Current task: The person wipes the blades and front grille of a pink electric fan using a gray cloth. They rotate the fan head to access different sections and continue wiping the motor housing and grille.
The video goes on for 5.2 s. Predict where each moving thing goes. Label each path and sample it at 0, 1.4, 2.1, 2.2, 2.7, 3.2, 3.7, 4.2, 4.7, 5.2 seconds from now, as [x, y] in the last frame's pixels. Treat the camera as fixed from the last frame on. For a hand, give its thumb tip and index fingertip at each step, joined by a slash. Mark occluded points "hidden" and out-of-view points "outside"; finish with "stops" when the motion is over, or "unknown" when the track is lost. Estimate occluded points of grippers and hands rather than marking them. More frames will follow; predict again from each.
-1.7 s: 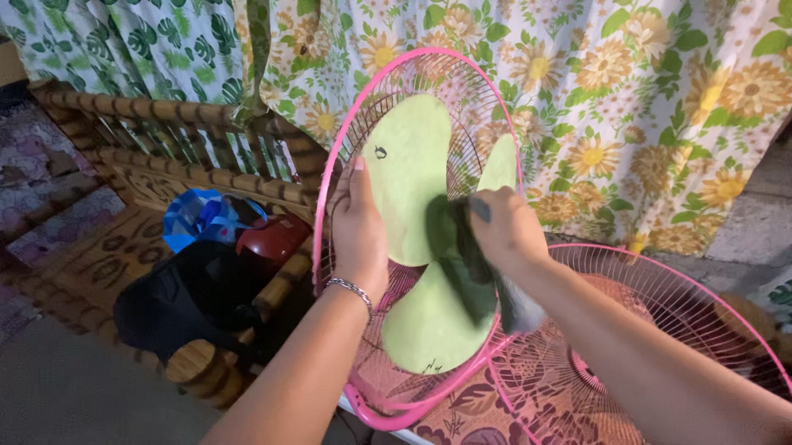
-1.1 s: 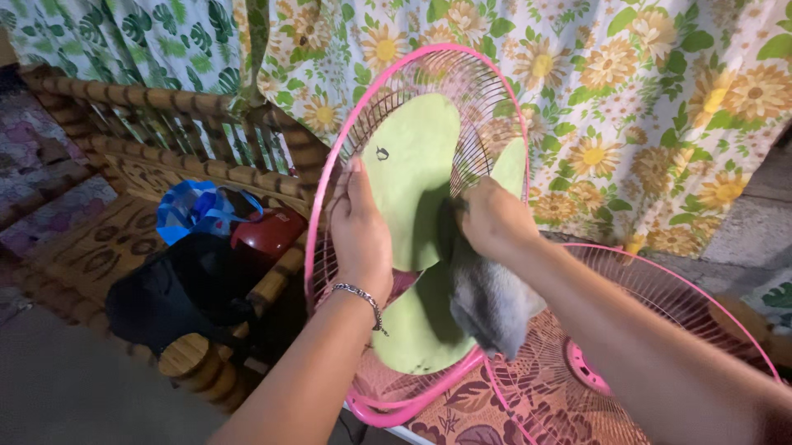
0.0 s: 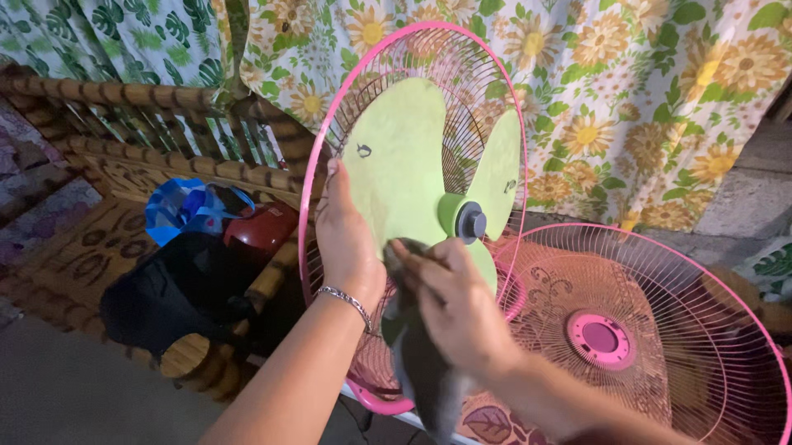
gray cloth: [427, 352] [414, 290] [413, 258] [424, 258] [402, 244] [388, 233] [369, 218] [379, 200] [376, 195] [416, 233]
left hand: [333, 166]/[354, 154] [348, 145]/[370, 137] [340, 151]/[374, 142] [344, 146]/[383, 135] [336, 152]/[378, 142] [333, 151]/[366, 143] [327, 137]/[357, 127] [324, 149]/[362, 140] [335, 156]/[364, 142] [336, 158]/[367, 152]
right hand: [428, 289]/[411, 259] [416, 269]/[408, 227] [431, 232]/[392, 178] [433, 208]/[401, 161] [432, 232]/[381, 181] [415, 236]/[352, 186] [403, 231]/[347, 174] [412, 194]/[354, 143] [393, 189]/[354, 133] [435, 194]/[429, 118]

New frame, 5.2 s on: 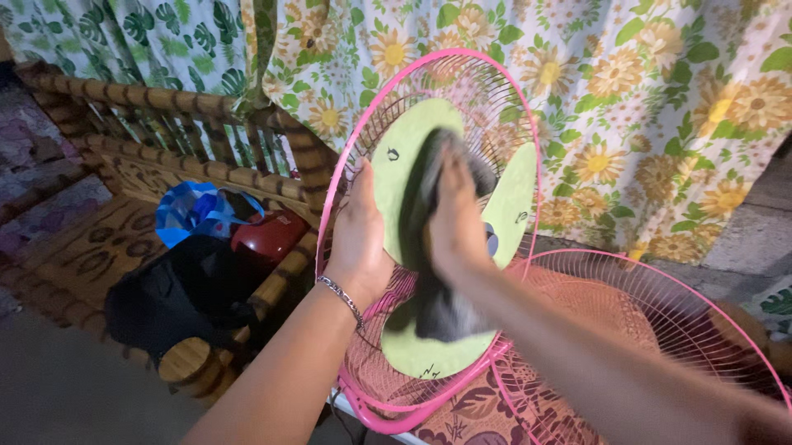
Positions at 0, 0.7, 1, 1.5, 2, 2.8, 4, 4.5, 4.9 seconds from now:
gray cloth: [429, 247] [393, 274] [454, 321] [386, 221] [403, 292] [492, 276] [483, 200] [512, 235] [529, 306]
left hand: [360, 169]/[388, 167] [356, 167]/[395, 177] [347, 186]/[388, 181] [354, 187]/[390, 172] [338, 176]/[399, 183] [379, 173]/[416, 171] [389, 217]/[398, 200] [384, 198]/[387, 180] [400, 187]/[380, 153]
right hand: [450, 212]/[450, 139] [412, 277]/[380, 216] [476, 324]/[432, 274] [408, 214]/[366, 151] [436, 319]/[392, 267] [491, 241]/[466, 225] [470, 117]/[445, 98] [533, 158]/[517, 129] [561, 252]/[558, 205]

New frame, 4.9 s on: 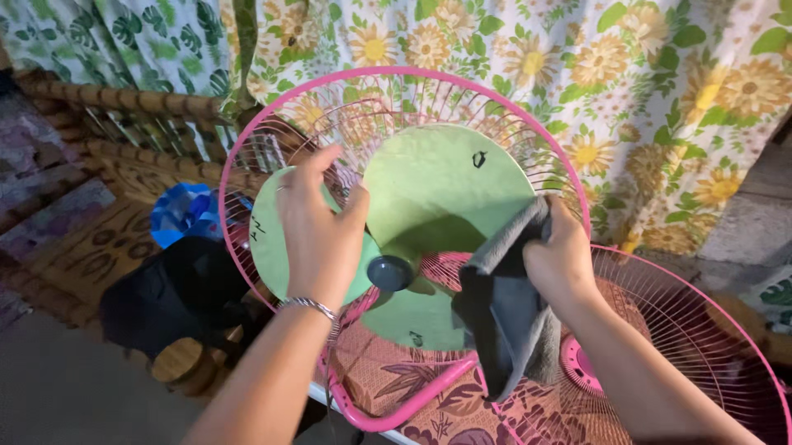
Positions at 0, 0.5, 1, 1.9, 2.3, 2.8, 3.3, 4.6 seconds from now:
pink electric fan with green blades: [406, 241] [407, 238] [406, 237] [404, 240] [396, 239] [396, 247] [391, 250] [396, 242]
gray cloth: [507, 303] [526, 313] [536, 357] [571, 424] [455, 322] [454, 407] [457, 383] [448, 381]
left hand: [360, 188]/[337, 154] [375, 154]/[413, 212] [406, 192]/[448, 207] [438, 274]/[442, 291] [418, 290]/[436, 284] [418, 329]/[419, 316] [418, 326]/[418, 316] [421, 341]/[435, 331]
right hand: [539, 247]/[536, 199] [548, 276]/[538, 226] [549, 312]/[541, 280] [584, 392]/[527, 344] [512, 323]/[508, 298] [442, 311]/[434, 317] [426, 295]/[430, 303] [428, 307]/[423, 303]

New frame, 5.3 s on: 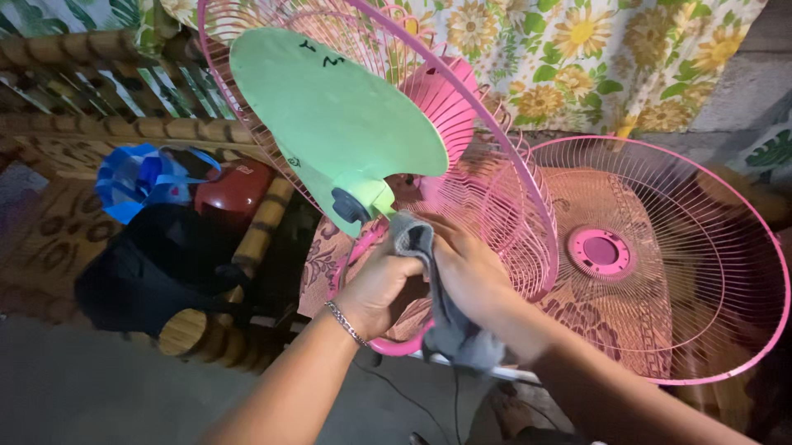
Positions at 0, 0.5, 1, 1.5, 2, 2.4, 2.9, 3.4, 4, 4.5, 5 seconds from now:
pink electric fan with green blades: [394, 173] [388, 182] [397, 184] [399, 183] [397, 183] [391, 182] [402, 178] [401, 178] [400, 183] [396, 190] [392, 196]
gray cloth: [445, 303] [471, 356] [451, 338] [478, 308] [478, 318] [453, 309] [452, 293] [459, 301] [469, 366] [485, 377] [452, 361]
left hand: [430, 263]/[435, 238] [407, 233]/[410, 232] [419, 230]/[421, 239] [418, 241]/[423, 240] [403, 214]/[429, 224] [391, 206]/[418, 213] [406, 229]/[409, 227] [408, 231]/[415, 228] [406, 219]/[411, 228] [401, 223]/[408, 233] [247, 50]/[264, 75]
right hand: [436, 238]/[424, 224] [479, 310]/[457, 267] [447, 262]/[427, 251] [424, 224]/[407, 228] [422, 219]/[421, 225] [423, 240]/[410, 216] [420, 215]/[398, 208] [409, 195]/[392, 199] [441, 265]/[426, 279] [453, 321]/[442, 333] [427, 295]/[433, 253]

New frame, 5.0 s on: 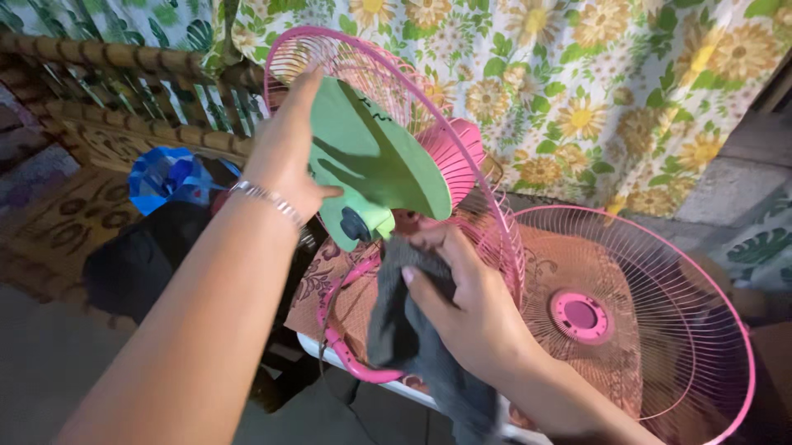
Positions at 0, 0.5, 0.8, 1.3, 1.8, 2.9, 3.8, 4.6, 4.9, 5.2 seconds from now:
pink electric fan with green blades: [396, 204] [391, 190] [381, 188] [383, 187] [385, 188] [369, 186] [372, 183] [383, 194] stops
gray cloth: [421, 334] [430, 305] [443, 283] [411, 298] [383, 281] [379, 273] [396, 278] [402, 311] [439, 321] [434, 325]
left hand: [309, 72]/[314, 93] [343, 99]/[345, 115] [367, 160]/[352, 124] [384, 223]/[349, 146] [385, 229]/[364, 159] [354, 225]/[374, 202] [370, 222]/[385, 204] [384, 215]/[384, 215] [384, 218]/[376, 228] [388, 232]/[378, 240]
right hand: [410, 276]/[420, 245] [426, 250]/[436, 213] [461, 220]/[466, 193] [415, 227]/[410, 202] [395, 223]/[376, 194] [371, 200]/[346, 176] [406, 215]/[399, 212] [416, 251]/[419, 232] [409, 225]/[409, 235] [410, 240]/[426, 256]

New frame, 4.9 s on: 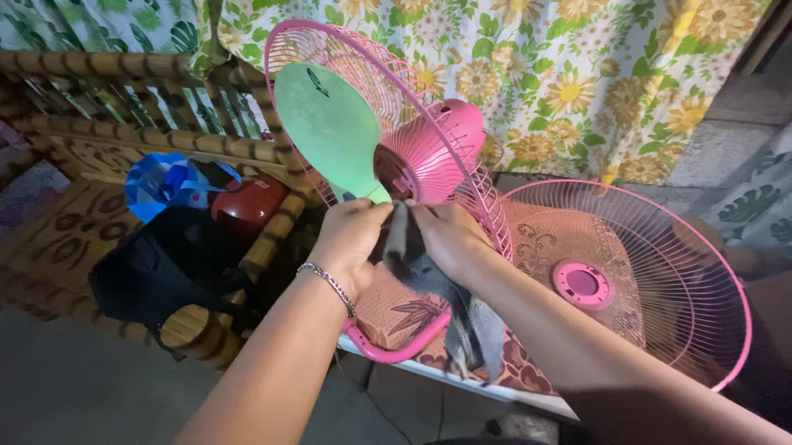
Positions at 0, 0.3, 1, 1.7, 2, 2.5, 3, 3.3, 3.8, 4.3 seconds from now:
gray cloth: [452, 297] [446, 303] [442, 300] [453, 310] [451, 308] [447, 302] [463, 328] [450, 332] [456, 326] [447, 326]
left hand: [390, 203]/[384, 214] [395, 217]/[387, 225] [400, 223]/[402, 211] [403, 216]/[402, 219] [409, 204]/[406, 208] [419, 220]/[419, 223] [409, 239]/[417, 241] [407, 244]/[419, 245] [411, 241]/[419, 246] [404, 245]/[413, 251]
right hand: [415, 208]/[415, 219] [416, 224]/[432, 238] [409, 208]/[421, 243] [453, 293]/[441, 245] [452, 285]/[443, 233] [454, 258]/[454, 247] [408, 212]/[411, 197] [406, 217]/[405, 215] [413, 204]/[401, 219] [410, 216]/[402, 227]

